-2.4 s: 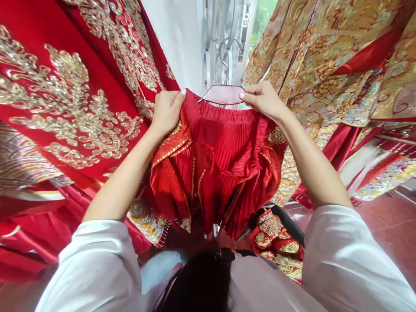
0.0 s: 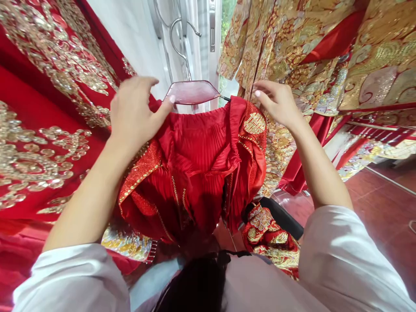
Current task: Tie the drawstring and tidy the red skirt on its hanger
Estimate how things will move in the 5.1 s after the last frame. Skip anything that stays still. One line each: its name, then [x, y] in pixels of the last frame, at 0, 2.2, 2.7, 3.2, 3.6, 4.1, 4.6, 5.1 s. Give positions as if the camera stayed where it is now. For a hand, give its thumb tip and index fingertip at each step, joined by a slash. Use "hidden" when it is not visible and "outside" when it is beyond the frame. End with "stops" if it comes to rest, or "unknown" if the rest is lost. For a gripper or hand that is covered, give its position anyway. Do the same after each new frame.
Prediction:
red pleated skirt with drawstring: [197, 169] [197, 169] [197, 171] [194, 172] [199, 167] [199, 168] [199, 165] [200, 157]
left hand: [175, 100]/[167, 92] [153, 112]/[145, 124] [146, 112]/[138, 125] [154, 108]/[142, 119] [182, 172]/[169, 168] [194, 183]/[193, 183] [198, 197]/[196, 196] [205, 210]/[207, 210]
right hand: [258, 99]/[257, 99] [232, 100]/[236, 108] [246, 102]/[247, 114] unknown

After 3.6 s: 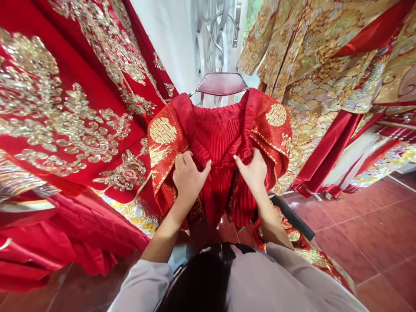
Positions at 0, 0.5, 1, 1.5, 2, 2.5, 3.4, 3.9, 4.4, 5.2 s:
red pleated skirt with drawstring: [219, 156] [219, 158] [218, 155] [218, 149] [221, 148] [221, 147] [221, 148] [222, 148] [221, 150] [219, 154]
left hand: [204, 160]/[192, 155] [213, 171]/[211, 172] [214, 186]/[212, 185] [219, 200]/[221, 200] [216, 215]/[220, 216] [214, 217]/[218, 221] [217, 198]/[214, 195] [218, 200]/[218, 203] [216, 202]/[216, 207] [209, 179]/[215, 188]
right hand: [240, 155]/[249, 152] [227, 168]/[229, 174] [236, 176]/[245, 182] [234, 176]/[239, 185] [221, 213]/[220, 214] [216, 213]/[217, 221] [217, 187]/[215, 198] [219, 180]/[216, 185] [212, 174]/[213, 180] [223, 176]/[224, 177]

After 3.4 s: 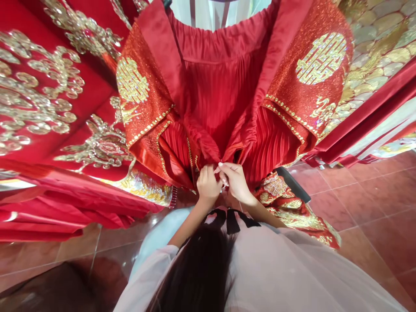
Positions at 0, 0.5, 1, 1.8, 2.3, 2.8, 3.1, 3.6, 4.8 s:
red pleated skirt with drawstring: [224, 113] [225, 112] [224, 116] [222, 121] [222, 117] [226, 120] [227, 120] [227, 121] [225, 116]
left hand: [219, 171]/[216, 168] [220, 173]/[220, 176] [218, 176]/[218, 180] [210, 153]/[217, 163] [207, 161]/[215, 169] [230, 173]/[229, 179] [213, 162]/[214, 151] [218, 157]/[214, 152] [208, 162]/[196, 160]
right hand: [219, 162]/[217, 173] [222, 153]/[218, 159] [213, 147]/[214, 154] [227, 149]/[228, 149] [227, 173]/[233, 188] [221, 166]/[218, 170] [226, 165]/[223, 171] [224, 168]/[228, 179] [219, 170]/[221, 178]

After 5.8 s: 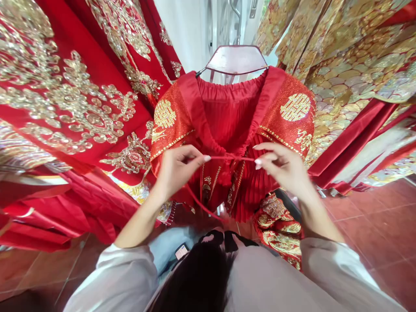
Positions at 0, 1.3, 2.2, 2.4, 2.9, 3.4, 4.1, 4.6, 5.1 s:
left hand: [209, 158]/[202, 165] [227, 129]/[225, 131] [194, 101]/[191, 102] [199, 102]/[197, 104] [230, 103]/[230, 106] [226, 107]/[225, 109] [218, 114]/[218, 116] [219, 108]/[217, 111] [216, 107]/[213, 113]

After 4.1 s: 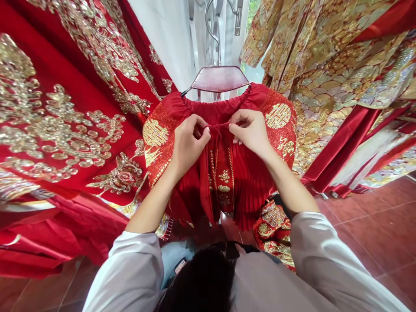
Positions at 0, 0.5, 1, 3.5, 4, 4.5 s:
left hand: [206, 130]/[205, 131] [206, 123]/[205, 127] [204, 123]/[201, 129] [179, 103]/[164, 113] [167, 103]/[159, 117] [179, 88]/[164, 104]
right hand: [229, 126]/[232, 129] [219, 122]/[220, 114] [228, 117]/[230, 116] [272, 100]/[279, 109] [280, 95]/[288, 110] [263, 92]/[277, 104]

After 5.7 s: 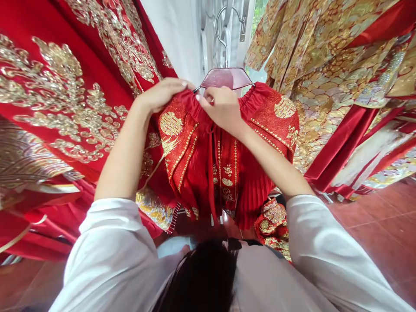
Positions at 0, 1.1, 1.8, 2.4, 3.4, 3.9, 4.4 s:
red pleated skirt with drawstring: [224, 156] [232, 156] [232, 156] [230, 155] [223, 154] [226, 138] [226, 138]
red jacket with gold embroidery: [273, 225] [273, 225] [273, 225] [273, 225] [273, 225] [292, 228] [282, 231]
right hand: [201, 95]/[205, 102] [206, 101]/[204, 103] [252, 88]/[248, 93] [241, 94]/[243, 99] [229, 108]/[226, 108] [279, 193]/[273, 190] [275, 205]/[265, 199]

